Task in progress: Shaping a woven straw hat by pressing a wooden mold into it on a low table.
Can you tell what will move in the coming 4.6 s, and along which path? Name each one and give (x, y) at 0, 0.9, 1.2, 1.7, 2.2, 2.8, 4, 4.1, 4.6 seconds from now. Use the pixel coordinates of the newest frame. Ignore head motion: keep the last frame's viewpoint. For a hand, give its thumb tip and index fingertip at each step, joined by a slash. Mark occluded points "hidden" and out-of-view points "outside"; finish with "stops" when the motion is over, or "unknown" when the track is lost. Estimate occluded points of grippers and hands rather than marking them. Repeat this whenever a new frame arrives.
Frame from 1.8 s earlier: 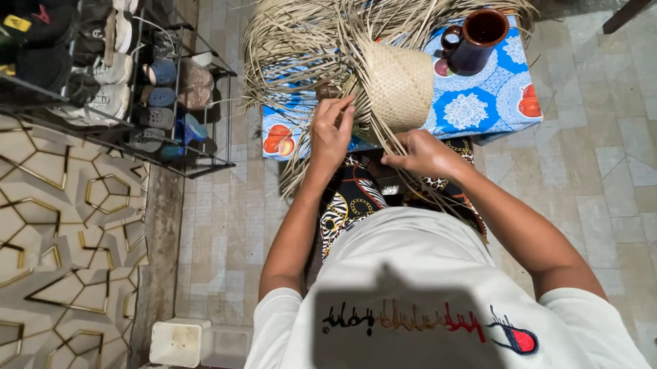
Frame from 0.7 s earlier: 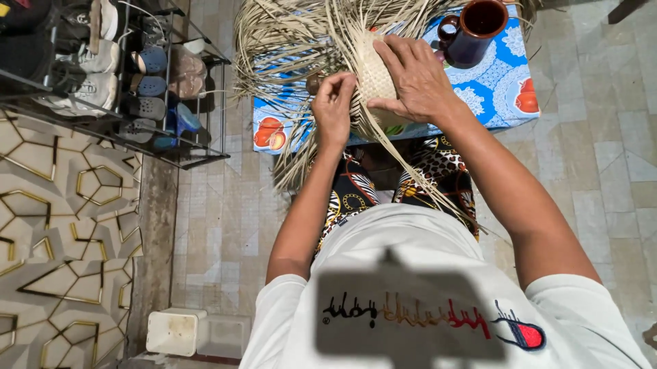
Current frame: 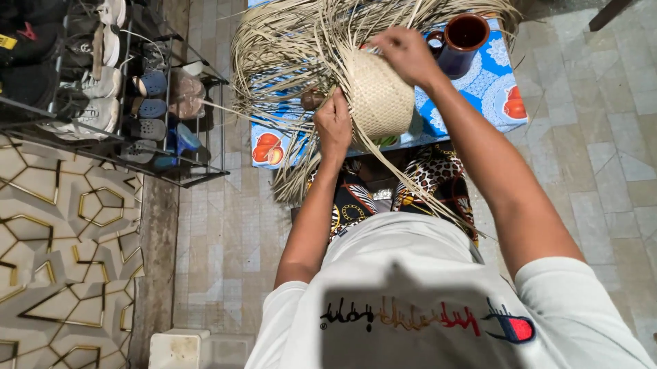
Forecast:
left hand: (337, 92)/(337, 120) (335, 91)/(339, 117) (334, 92)/(339, 117) (335, 92)/(343, 87) (335, 92)/(346, 90) (336, 92)/(337, 118) (367, 107)/(333, 82) (370, 91)/(328, 61) (359, 46)/(338, 78)
right hand: (375, 37)/(369, 45) (384, 117)/(367, 52) (385, 134)/(370, 54) (381, 133)/(367, 55) (372, 109)/(358, 55) (378, 130)/(365, 57) (362, 89)/(365, 46) (358, 64)/(362, 51) (469, 55)/(501, 45)

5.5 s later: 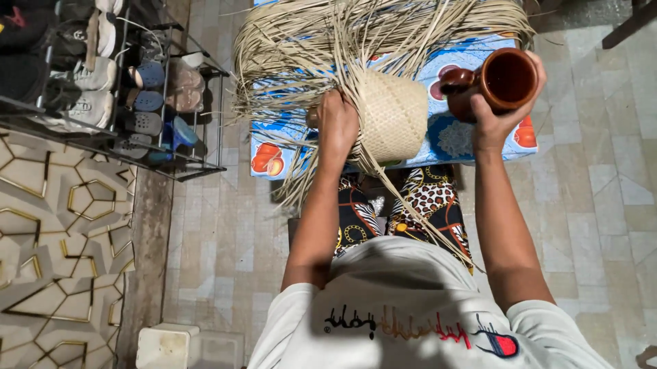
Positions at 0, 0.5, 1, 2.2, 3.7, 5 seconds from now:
brown ceramic mug: (495, 85) (441, 113) (422, 157) (436, 69) (378, 29) (408, 153)
left hand: (341, 101)/(350, 106) (340, 111)/(348, 108) (340, 96)/(350, 114) (340, 116)/(343, 121) stops
right hand: (475, 96)/(527, 57) (426, 149)/(463, 69) (390, 180)/(439, 120) (417, 79)/(446, 41) (365, 11)/outside (384, 155)/(417, 106)

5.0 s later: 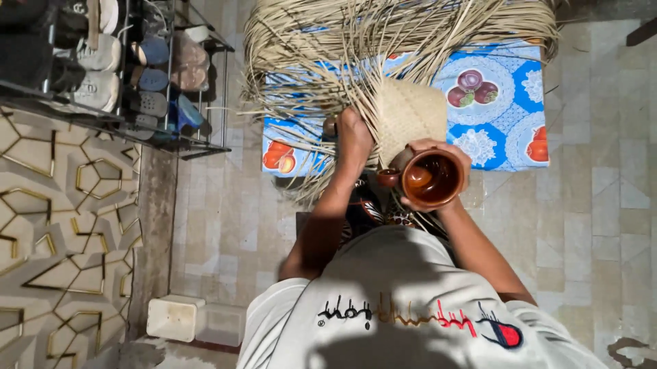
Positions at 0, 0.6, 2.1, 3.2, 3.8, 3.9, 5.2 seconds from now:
partly woven straw hat: (409, 119) (411, 123) (405, 125) (409, 119) (406, 126) (405, 118) (398, 135)
brown ceramic mug: (426, 176) (517, 93) (488, 115) (428, 43) (439, 66) (451, 124) (416, 68)
left hand: (354, 123)/(356, 128) (363, 114)/(366, 125) (363, 117)/(368, 118) (351, 114)/(360, 123) (367, 117)/(370, 124) (366, 116)/(372, 122) (354, 120)/(362, 127)
right hand: (403, 176)/(440, 131) (498, 86)/(548, 72) (447, 141)/(493, 83) (409, 42)/(418, 26) (412, 73)/(434, 48) (414, 139)/(464, 102) (382, 81)/(414, 40)

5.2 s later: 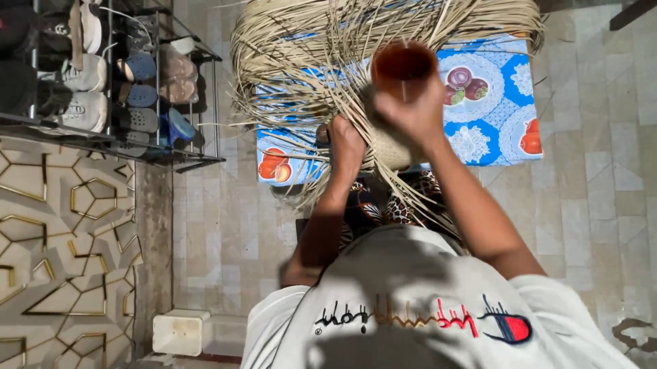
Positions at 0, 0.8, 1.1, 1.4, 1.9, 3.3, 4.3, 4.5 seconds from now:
partly woven straw hat: (390, 141) (403, 130) (400, 126) (400, 124) (400, 125) (402, 125) (395, 121) (395, 120)
brown ceramic mug: (402, 78) (460, 74) (424, 47) (468, 67) (448, 56) (398, 40) (504, 90) (501, 92)
left hand: (346, 130)/(354, 136) (351, 124)/(359, 127) (339, 125)/(351, 132) (341, 134)/(348, 136) (348, 134)/(349, 138) (339, 121)/(351, 131) (335, 119)/(341, 128) (332, 116)/(337, 127)
right hand: (371, 93)/(399, 51) (436, 78)/(448, 62) (414, 40)/(418, 31) (455, 75)/(461, 57) (439, 56)/(438, 47) (379, 33)/(391, 33) (474, 91)/(521, 73) (469, 97)/(518, 78)

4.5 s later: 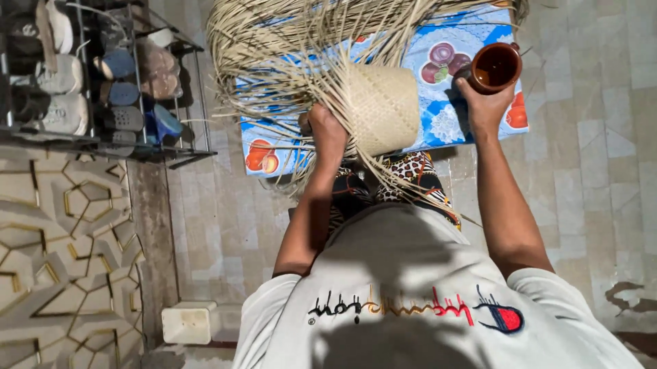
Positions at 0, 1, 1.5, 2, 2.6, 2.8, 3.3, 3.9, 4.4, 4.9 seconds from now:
brown ceramic mug: (490, 72) (495, 78) (495, 78) (495, 78) (495, 78) (495, 78) (495, 78) (495, 78) (502, 73) (432, 152)
left hand: (317, 108)/(323, 119) (376, 98)/(339, 107) (355, 87)/(347, 123) (364, 99)/(367, 120) (374, 143)/(361, 125) (376, 124)/(360, 103) (384, 75)/(347, 57) (357, 50)/(378, 47) (347, 60)/(374, 51) (345, 54)/(372, 50)
right hand: (458, 78)/(508, 55) (443, 89)/(415, 82) (425, 89)/(418, 79) (417, 81)/(402, 85) (408, 125)/(427, 76) (406, 123)/(427, 77) (392, 110)/(398, 79) (448, 125)/(444, 115) (475, 72)/(531, 57) (404, 163)/(456, 129)

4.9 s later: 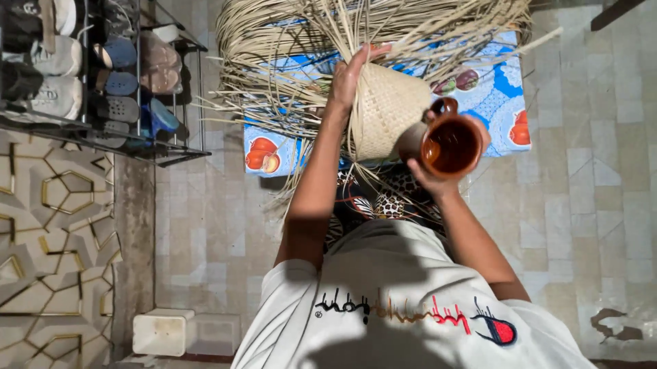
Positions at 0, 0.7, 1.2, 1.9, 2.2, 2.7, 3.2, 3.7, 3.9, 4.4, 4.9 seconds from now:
brown ceramic mug: (443, 145) (435, 138) (438, 113) (402, 123) (421, 108) (422, 98) (412, 43) (404, 27) (444, 59) (416, 41) (434, 43)
left hand: (363, 45)/(388, 46) (361, 47)/(382, 58) (359, 45)/(363, 82) (360, 41)/(383, 49) (360, 36)/(364, 56) (362, 40)/(350, 76) (361, 41)/(374, 43) (358, 41)/(372, 47) (358, 35)/(379, 27) (356, 41)/(376, 35) (358, 42)/(374, 31)
right hand: (415, 155)/(469, 123) (407, 156)/(458, 115) (414, 132)/(472, 94) (373, 133)/(427, 94) (390, 122)/(443, 86) (393, 109)/(449, 74) (392, 49)/(426, 10) (389, 27)/outside (426, 70)/(461, 28) (397, 41)/(428, 6) (415, 44)/(438, 16)

